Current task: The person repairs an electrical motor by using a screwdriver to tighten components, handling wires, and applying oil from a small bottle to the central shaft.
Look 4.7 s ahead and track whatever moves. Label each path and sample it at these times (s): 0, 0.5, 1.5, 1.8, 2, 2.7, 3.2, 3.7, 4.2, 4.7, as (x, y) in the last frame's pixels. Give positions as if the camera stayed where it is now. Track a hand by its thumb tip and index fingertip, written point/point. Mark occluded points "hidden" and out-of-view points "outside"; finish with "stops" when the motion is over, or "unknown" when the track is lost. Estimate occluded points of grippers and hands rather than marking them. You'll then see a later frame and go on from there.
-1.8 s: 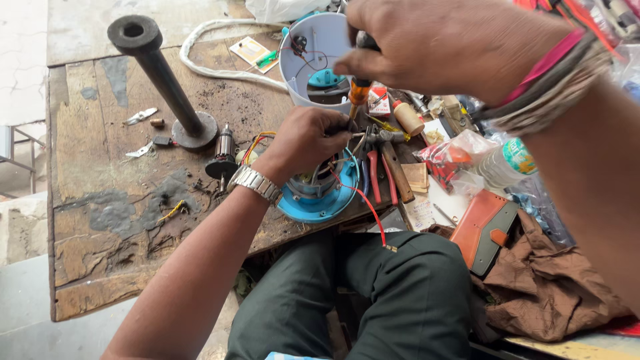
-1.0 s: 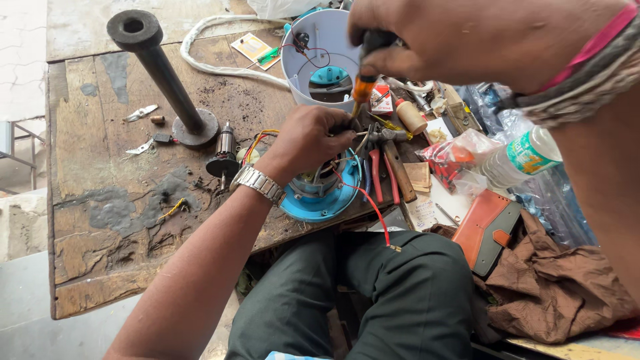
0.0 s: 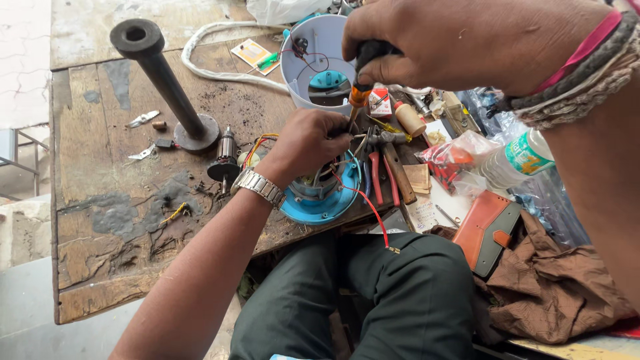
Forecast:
right hand: (361, 80)/(357, 45) (384, 63)/(363, 34) (344, 60)/(386, 35) (361, 79)/(348, 43) (340, 60)/(388, 37) (354, 79)/(361, 43) (377, 68)/(358, 34) (344, 66)/(389, 45) (353, 76)/(377, 47) (336, 70)/(348, 52)

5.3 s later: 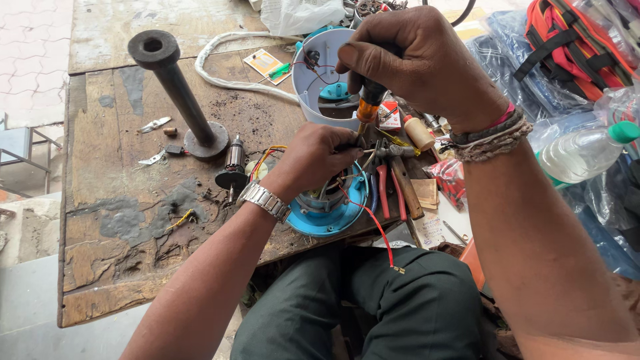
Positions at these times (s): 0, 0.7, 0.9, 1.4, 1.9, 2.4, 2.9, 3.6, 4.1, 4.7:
black and orange screwdriver: (367, 110) (369, 108) (363, 112) (372, 103) (359, 108) (395, 100) (416, 86) (370, 117) (365, 115) (364, 121)
electric motor with blue base and wires: (324, 199) (324, 199) (324, 196) (322, 195) (316, 196) (316, 197) (319, 183) stops
left hand: (359, 154)/(357, 146) (361, 158)/(356, 150) (360, 156)/(359, 146) (361, 154)/(363, 144) (348, 172)/(365, 129) (321, 190)/(332, 169) (346, 142)/(321, 138) (336, 167)/(350, 146) (354, 162)/(354, 150) (342, 162)/(352, 151)
right hand: (347, 58)/(348, 73) (393, 82)/(358, 86) (378, 62)/(368, 85) (394, 28)/(388, 50) (339, 78)/(357, 38) (383, 82)/(397, 24) (408, 59)/outside (366, 95)/(373, 40) (361, 98)/(367, 44) (360, 110)/(363, 45)

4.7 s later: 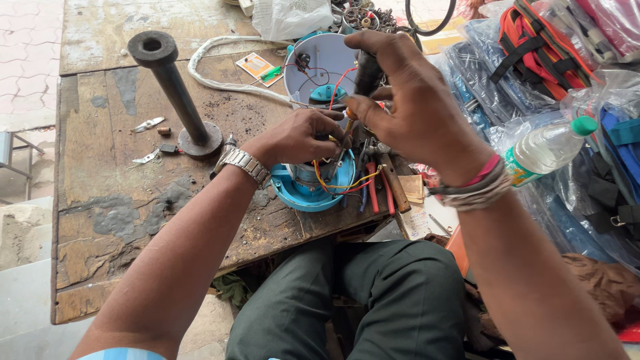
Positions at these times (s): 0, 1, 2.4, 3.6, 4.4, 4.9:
black and orange screwdriver: (354, 109) (353, 111) (348, 108) (349, 82) (347, 112) (349, 111)
right hand: (351, 101)/(352, 41) (349, 107)/(339, 46) (344, 95)/(344, 36) (382, 21)/(362, 46) (376, 22)/(356, 62) (359, 38)/(357, 74)

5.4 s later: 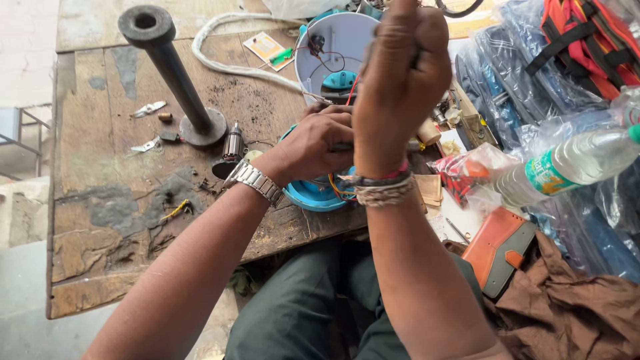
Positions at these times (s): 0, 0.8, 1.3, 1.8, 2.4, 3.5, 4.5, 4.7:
right hand: (407, 4)/(382, 46) (392, 8)/(366, 57) (409, 27)/(393, 66) (414, 32)/(398, 67) (415, 4)/(391, 42) (394, 16)/(368, 57) (407, 1)/(387, 32) (405, 4)/(383, 35)

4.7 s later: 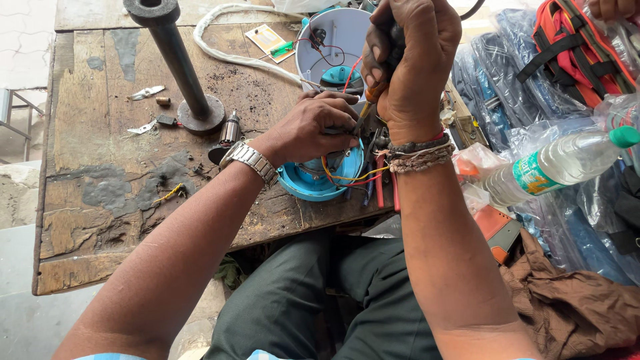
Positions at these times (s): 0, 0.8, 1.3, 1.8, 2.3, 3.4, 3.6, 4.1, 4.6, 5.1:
black and orange screwdriver: (372, 93) (367, 90) (361, 98) (361, 93) (364, 92) (374, 93) (370, 93) (371, 86) (365, 75) (370, 86)
right hand: outside/(386, 24) outside/(369, 30) (399, 1)/(367, 47) outside/(370, 23) outside/(372, 30) (415, 0)/(396, 30) (401, 10)/(370, 36) outside/(383, 21) outside/(387, 39) outside/(389, 26)

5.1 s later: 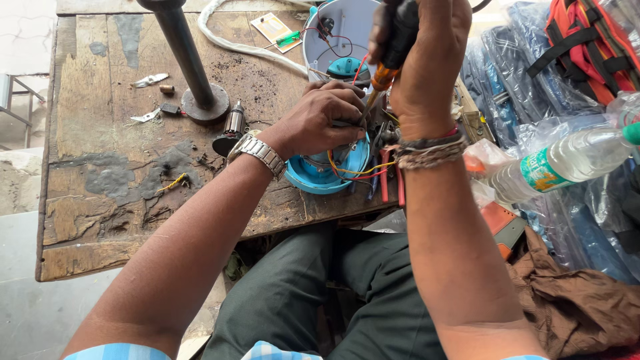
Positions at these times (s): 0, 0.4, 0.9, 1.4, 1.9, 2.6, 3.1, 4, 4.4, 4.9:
black and orange screwdriver: (383, 77) (384, 77) (373, 90) (379, 86) (379, 85) (384, 85) (380, 86) (373, 84) (380, 88) (383, 80)
right hand: outside/(404, 15) outside/(392, 22) (415, 3)/(390, 39) outside/(398, 31) outside/(398, 36) outside/(405, 26) outside/(396, 32) (411, 10)/(384, 44) outside/(399, 33) outside/(396, 46)

